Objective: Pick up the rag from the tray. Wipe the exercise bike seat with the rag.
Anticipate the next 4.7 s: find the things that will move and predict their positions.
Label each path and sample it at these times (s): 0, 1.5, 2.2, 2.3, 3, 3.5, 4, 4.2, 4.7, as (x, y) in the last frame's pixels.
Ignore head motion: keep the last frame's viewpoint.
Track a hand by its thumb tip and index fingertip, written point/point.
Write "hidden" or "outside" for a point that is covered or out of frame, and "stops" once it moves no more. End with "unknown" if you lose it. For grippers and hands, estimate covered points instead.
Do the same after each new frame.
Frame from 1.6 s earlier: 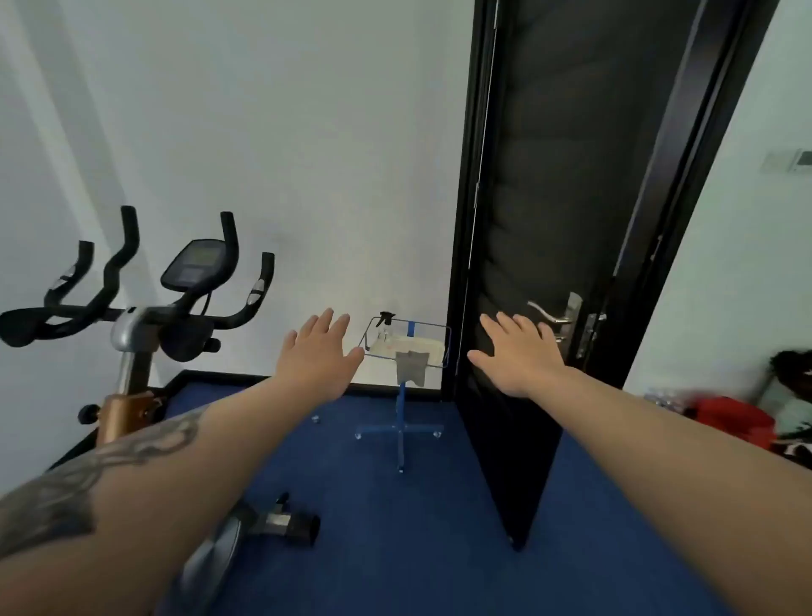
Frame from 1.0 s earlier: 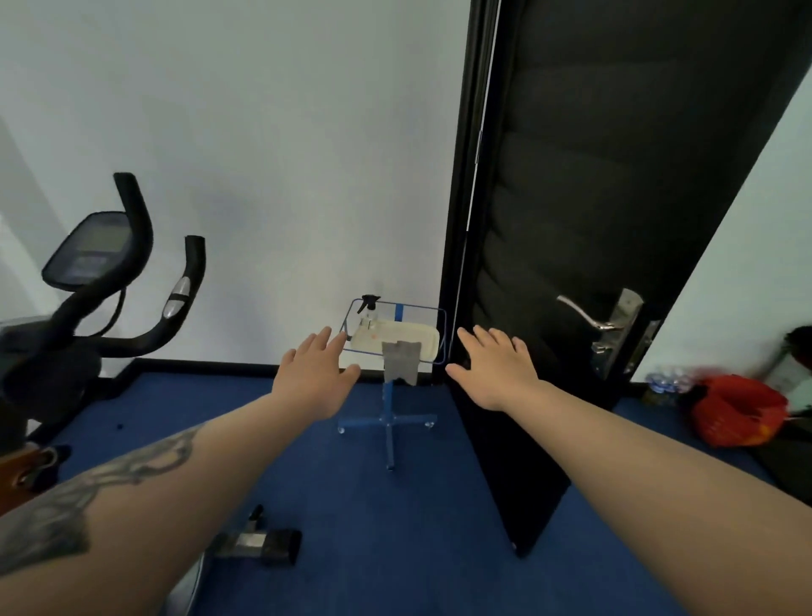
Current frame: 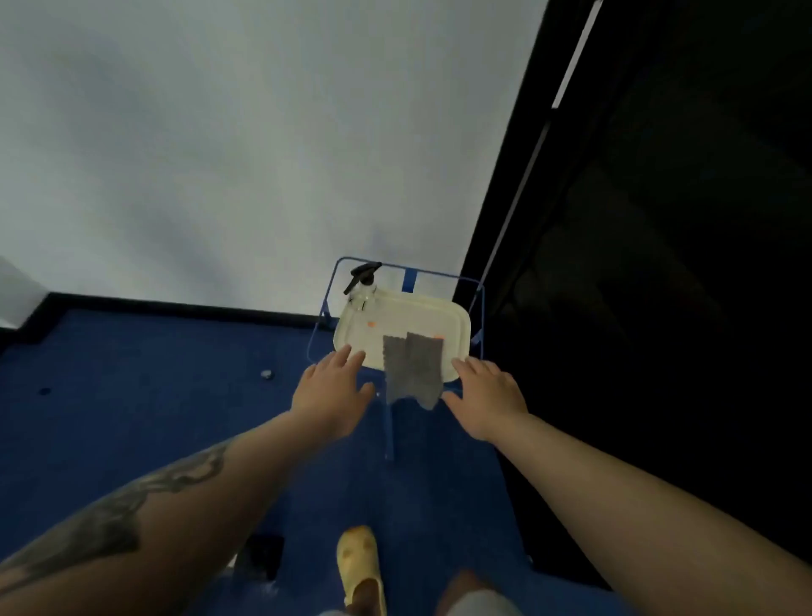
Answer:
gray cloth rag: (412, 368) (395, 346) (188, 397) (150, 474) outside hidden hidden hidden hidden
left hand: (372, 377)/(362, 343) (356, 357)/(342, 337) (114, 513)/(35, 519) outside unknown
right hand: (445, 385)/(455, 354) (402, 330)/(406, 336) (194, 376)/(188, 375) (147, 452)/(138, 452) unknown

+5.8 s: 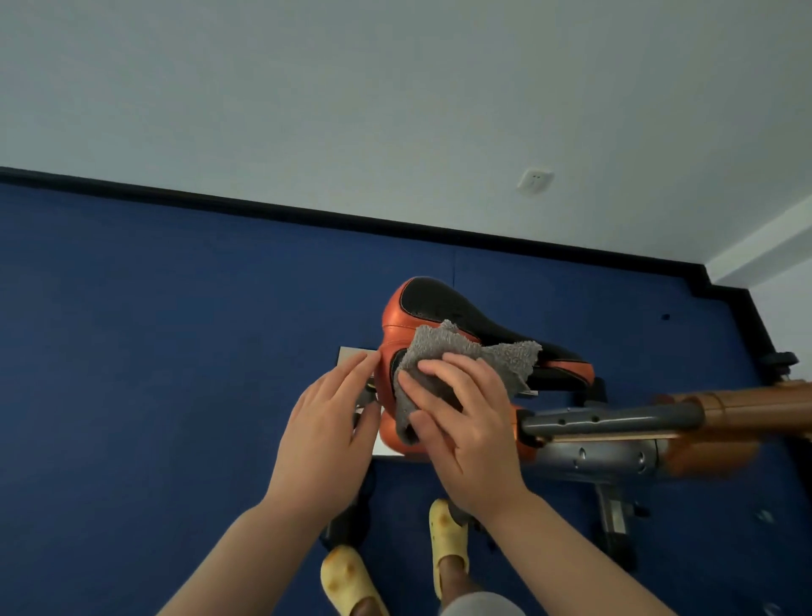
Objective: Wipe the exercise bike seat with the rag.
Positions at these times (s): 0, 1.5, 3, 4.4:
gray cloth rag: (457, 363) (554, 353) (495, 346) (466, 322)
left hand: (380, 398)/(385, 346) (450, 336)/(437, 302) (425, 344)/(402, 309) (425, 344)/(399, 313)
right hand: (421, 398)/(407, 369) (529, 374)/(523, 333) (489, 317)/(469, 281) (463, 315)/(452, 264)

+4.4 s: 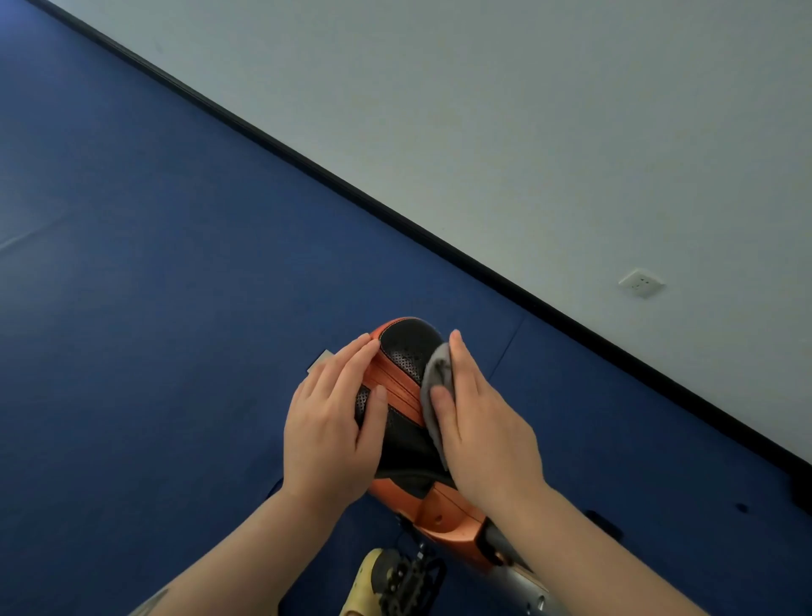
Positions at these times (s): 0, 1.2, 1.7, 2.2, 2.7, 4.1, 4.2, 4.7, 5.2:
gray cloth rag: (436, 387) (398, 341) (414, 347) (448, 387) (510, 465) (530, 488) (530, 489) (425, 457) (410, 453)
left hand: (378, 387)/(374, 343) (360, 383)/(376, 347) (387, 369)/(408, 329) (413, 386)/(436, 345) (437, 412)/(467, 378) (437, 384)/(466, 385) (440, 381)/(464, 384) (441, 382)/(469, 389) (439, 382)/(470, 387)
right hand: (435, 379)/(454, 322) (407, 316)/(407, 310) (424, 320)/(424, 309) (455, 373)/(458, 382) (474, 440)/(489, 421) (523, 485)/(572, 547) (522, 476)/(566, 551) (424, 433)/(450, 446) (410, 435)/(447, 443)

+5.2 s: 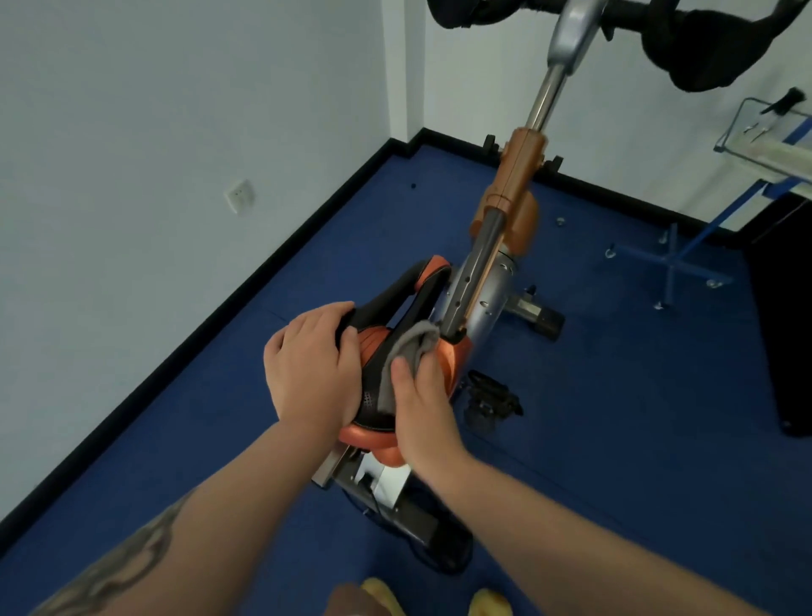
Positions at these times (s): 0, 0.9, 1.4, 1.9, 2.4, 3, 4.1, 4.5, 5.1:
gray cloth rag: (406, 353) (401, 401) (421, 392) (425, 409) (312, 389) (388, 423) (399, 377) (413, 337) (426, 283)
left hand: (346, 327)/(350, 303) (365, 332)/(365, 303) (356, 329)/(366, 301) (346, 342)/(384, 317) (354, 338)/(399, 339) (363, 336)/(407, 332) (350, 320)/(364, 303) (350, 321)/(366, 303) (346, 313)/(358, 306)
right hand: (393, 349)/(396, 325) (390, 396)/(434, 379) (410, 385)/(435, 372) (413, 402)/(459, 405) (305, 360)/(338, 422) (377, 410)/(424, 454) (415, 365)/(417, 345) (418, 320)/(427, 301) (432, 267)/(446, 252)

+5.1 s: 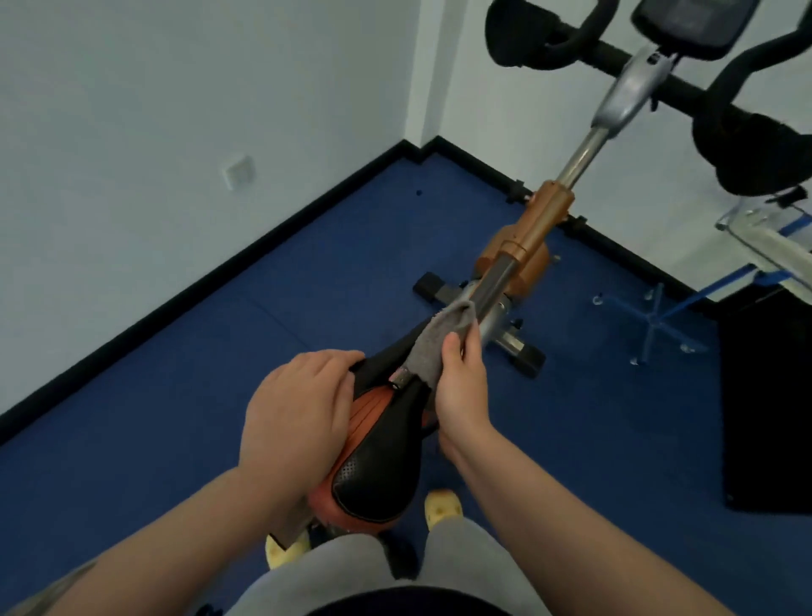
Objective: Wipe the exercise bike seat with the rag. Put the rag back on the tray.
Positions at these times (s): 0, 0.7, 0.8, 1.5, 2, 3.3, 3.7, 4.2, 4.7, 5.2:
gray cloth rag: (435, 340) (391, 368) (353, 380) (285, 406) (294, 434) (731, 431) outside outside outside outside
left hand: (349, 373)/(362, 360) (340, 438)/(302, 405) (338, 448)/(291, 418) (383, 490)/(326, 463) (386, 493)/(337, 454) (637, 402)/(624, 334) outside outside outside outside
right hand: (447, 328)/(461, 309) (368, 339)/(361, 348) (317, 362)/(316, 371) (233, 435)/(268, 452) (281, 439)/(241, 450) (765, 375)/(727, 366) outside outside outside outside

